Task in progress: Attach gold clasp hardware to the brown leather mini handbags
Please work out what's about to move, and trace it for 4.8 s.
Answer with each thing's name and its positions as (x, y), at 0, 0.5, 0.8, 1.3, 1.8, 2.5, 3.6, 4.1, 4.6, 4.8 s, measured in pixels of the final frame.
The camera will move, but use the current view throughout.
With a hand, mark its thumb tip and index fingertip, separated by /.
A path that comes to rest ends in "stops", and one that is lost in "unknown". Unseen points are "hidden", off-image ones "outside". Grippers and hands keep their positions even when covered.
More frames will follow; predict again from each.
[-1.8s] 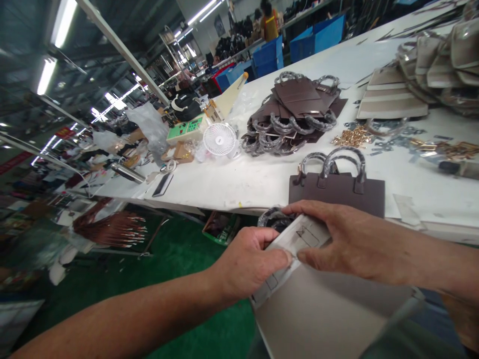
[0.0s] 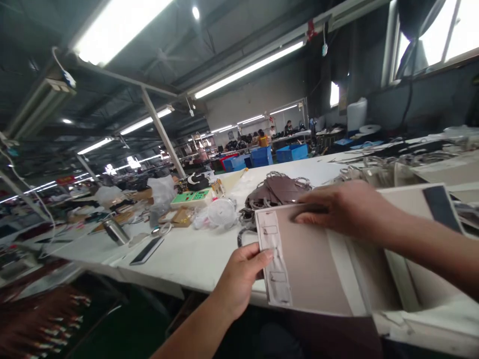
brown leather handbag panel with beige lining: (352, 261) (343, 293) (338, 289) (335, 287) (332, 286) (334, 287) stops
left hand: (276, 251)/(280, 249) (294, 305)/(296, 302) (290, 296)/(298, 301) (291, 298)/(298, 300) (291, 299)/(299, 306) (294, 300)/(299, 303) (297, 305)/(300, 302) (295, 305)/(298, 302) (297, 307)/(299, 305) (297, 308)/(299, 305)
right hand: (299, 213)/(298, 201) (297, 300)/(297, 302) (299, 302)/(300, 306) (299, 302)/(301, 309) (300, 300)/(303, 309) (300, 301)/(305, 310) (301, 303)/(303, 307) (296, 298)/(299, 300) stops

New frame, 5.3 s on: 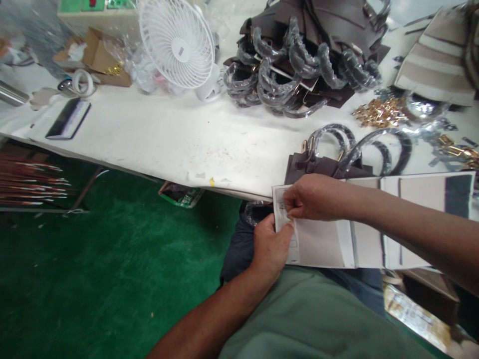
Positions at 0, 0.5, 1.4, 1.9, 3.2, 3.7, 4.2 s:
brown leather handbag panel with beige lining: (369, 222) (369, 224) (376, 228) (397, 240) (376, 234) (385, 235) (388, 232)
flat metal tool with wrapped handle: outside outside outside outside hidden outside (365, 237)
left hand: (295, 223)/(295, 218) (293, 224)/(294, 219) (298, 220)/(293, 212) (309, 221)/(305, 217) (303, 215)/(302, 215) (310, 216)/(306, 220) (301, 212)/(306, 218)
right hand: (295, 212)/(296, 215) (295, 211)/(296, 214) (298, 216)/(295, 219) (312, 225)/(305, 227) (470, 198)/(458, 191) outside (370, 249)/(354, 230)

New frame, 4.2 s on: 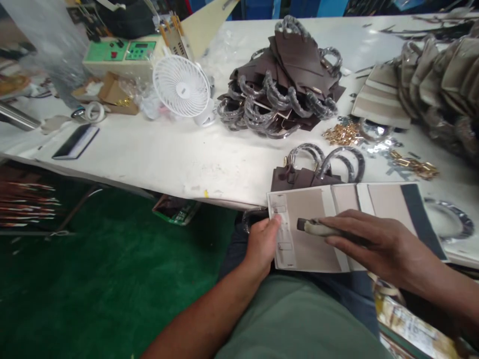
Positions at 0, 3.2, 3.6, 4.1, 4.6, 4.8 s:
brown leather handbag panel with beige lining: (350, 226) (336, 219) (346, 218) (347, 218) (337, 223) (335, 221)
flat metal tool with wrapped handle: (329, 229) (354, 259) (322, 246) (313, 217) (302, 206) (301, 205)
left hand: (282, 215)/(289, 222) (289, 221)/(293, 222) (290, 225)/(294, 221) (287, 221)/(289, 218) (283, 214)/(286, 213) (282, 214)/(286, 211)
right hand: (334, 240)/(320, 224) (355, 257)/(339, 254) (321, 252)/(315, 235) (304, 222)/(294, 207) (296, 212)/(280, 203) (295, 211)/(279, 204)

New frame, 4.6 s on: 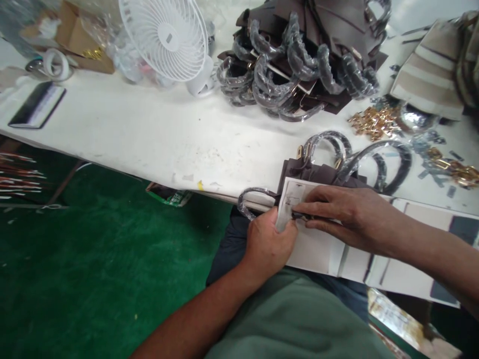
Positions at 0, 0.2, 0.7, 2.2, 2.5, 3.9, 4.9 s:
brown leather handbag panel with beige lining: (363, 244) (361, 241) (359, 240) (358, 245) (355, 244) (394, 273) (403, 291)
flat metal tool with wrapped handle: (318, 216) (317, 215) (314, 215) (316, 214) (314, 216) outside outside
left hand: (292, 222)/(295, 219) (292, 222)/(296, 217) (297, 229)/(296, 218) (296, 230)/(297, 215) (297, 228)/(297, 215) (303, 244)/(299, 242) (307, 261)/(301, 272)
right hand: (311, 223)/(291, 209) (310, 222)/(290, 211) (309, 221)/(289, 212) (308, 222)/(293, 208) (305, 224)/(290, 212) outside (315, 246)/(314, 252)

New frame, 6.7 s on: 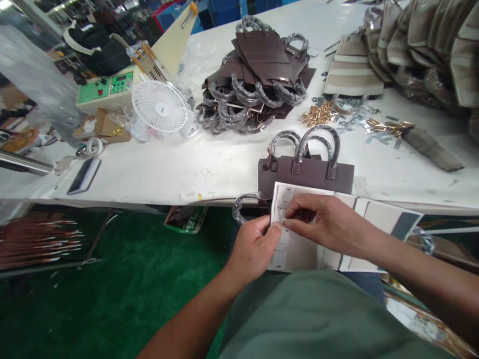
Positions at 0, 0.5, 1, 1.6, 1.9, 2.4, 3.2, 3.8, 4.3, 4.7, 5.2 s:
brown leather handbag panel with beige lining: (341, 231) (339, 229) (343, 226) (332, 244) (316, 234) (316, 226) (329, 245) (279, 237) (231, 231) (301, 183) (227, 174)
left hand: (282, 224)/(281, 239) (281, 228)/(281, 244) (284, 221)/(281, 234) (293, 227)/(283, 214) (287, 224)/(278, 217) (285, 218)/(282, 210) (273, 210)/(276, 217) (206, 214)/(218, 215) (133, 179)/(148, 172) (123, 175)/(183, 130) (161, 144)/(166, 136)
right hand: (287, 222)/(290, 224) (292, 227)/(294, 234) (297, 222)/(295, 222) (283, 206)/(279, 210) (276, 202)/(274, 206) (280, 194)/(273, 196) (294, 205)/(290, 198) unknown

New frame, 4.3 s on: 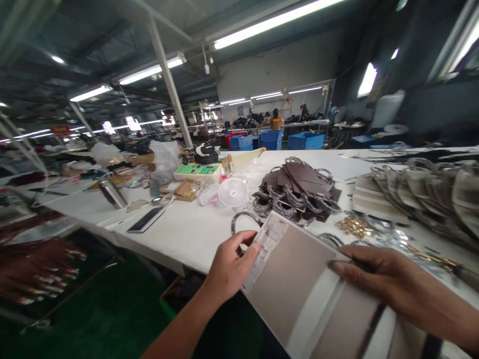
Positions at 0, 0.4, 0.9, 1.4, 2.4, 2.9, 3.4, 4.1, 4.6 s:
brown leather handbag panel with beige lining: (341, 309) (398, 283) (311, 258) (378, 297) (364, 321) (365, 318) (376, 330) (383, 330) (376, 317)
small gold clasp piece: hidden hidden hidden (417, 244) (352, 265) (345, 262) (344, 268) (341, 259) (330, 258)
left hand: (257, 243)/(258, 240) (303, 249)/(293, 223) (273, 225)/(262, 216) (354, 261)/(343, 257) (326, 250)/(319, 251) (330, 256)/(333, 257) (339, 260)/(339, 261) (335, 256)/(334, 256) (323, 250)/(303, 233)
right hand: (337, 263)/(335, 273) (394, 303)/(366, 280) (386, 297)/(370, 287) (424, 246)/(419, 249) (359, 269)/(354, 272) (351, 270)/(346, 269) (351, 276)/(343, 272) (341, 263)/(346, 264) (381, 267)/(371, 255)

